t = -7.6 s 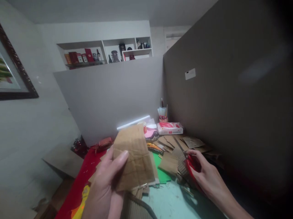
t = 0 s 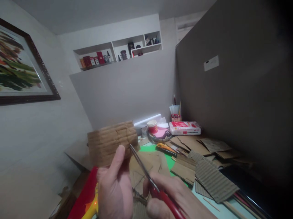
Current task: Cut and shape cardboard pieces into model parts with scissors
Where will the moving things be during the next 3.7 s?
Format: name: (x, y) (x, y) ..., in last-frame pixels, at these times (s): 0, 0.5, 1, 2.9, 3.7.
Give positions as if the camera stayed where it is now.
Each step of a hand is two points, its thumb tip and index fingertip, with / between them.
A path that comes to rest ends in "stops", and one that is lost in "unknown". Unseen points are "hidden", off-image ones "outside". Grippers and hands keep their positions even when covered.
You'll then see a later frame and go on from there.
red-handled scissors: (158, 191) (157, 193) (159, 193) (160, 195) (153, 185)
creased brown cardboard piece: (113, 144) (118, 142) (120, 144) hidden (103, 148)
right hand: (136, 202)/(149, 204) (142, 202)/(152, 202) (145, 198)/(155, 206) (144, 198)/(161, 209) (144, 210)/(146, 195)

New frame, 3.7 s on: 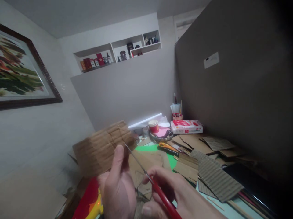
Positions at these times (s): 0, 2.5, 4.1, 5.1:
red-handled scissors: (155, 184) (158, 196) (176, 182) (191, 186)
creased brown cardboard piece: (103, 148) (110, 155) (133, 168) (150, 170)
left hand: (117, 143)/(113, 137) (131, 144)/(141, 137) (137, 156)/(136, 154) (154, 159)/(152, 157)
right hand: (145, 210)/(148, 195) (147, 203)/(160, 210) (163, 204)/(184, 202) (170, 189)/(190, 199)

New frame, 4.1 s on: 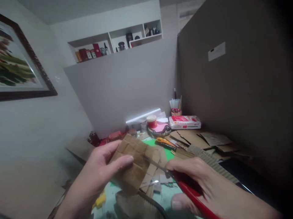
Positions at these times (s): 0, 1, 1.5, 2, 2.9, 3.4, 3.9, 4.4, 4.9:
red-handled scissors: (176, 177) (190, 180) (187, 179) (190, 181) (189, 181) (181, 188) (186, 194) (187, 193) (188, 189)
creased brown cardboard piece: (132, 163) (149, 165) (148, 164) (152, 166) (151, 168) (151, 170) (151, 172) (154, 175) (155, 174)
left hand: (137, 151)/(135, 149) (154, 154)/(152, 152) (152, 151)/(151, 150) (157, 158)/(152, 163) (159, 158)/(154, 162) unknown
right hand: (163, 199)/(183, 196) (170, 184)/(189, 193) (172, 193)/(187, 197) (174, 203)/(197, 203) (170, 190)/(189, 205) (173, 212)/(177, 201) (166, 208)/(185, 214) (168, 214)/(175, 205) (165, 190)/(191, 207)

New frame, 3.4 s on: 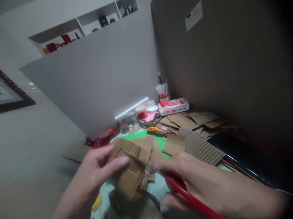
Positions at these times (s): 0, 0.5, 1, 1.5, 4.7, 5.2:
red-handled scissors: (168, 178) (172, 183) (173, 182) (172, 179) (177, 163) (181, 161)
creased brown cardboard piece: (130, 168) (131, 171) (137, 172) (137, 171) (139, 139) (151, 128)
right hand: (159, 206)/(164, 192) (149, 207)/(172, 205) (153, 211)/(162, 197) (148, 186)/(177, 197) (163, 156)/(181, 168) (164, 155)/(183, 168)

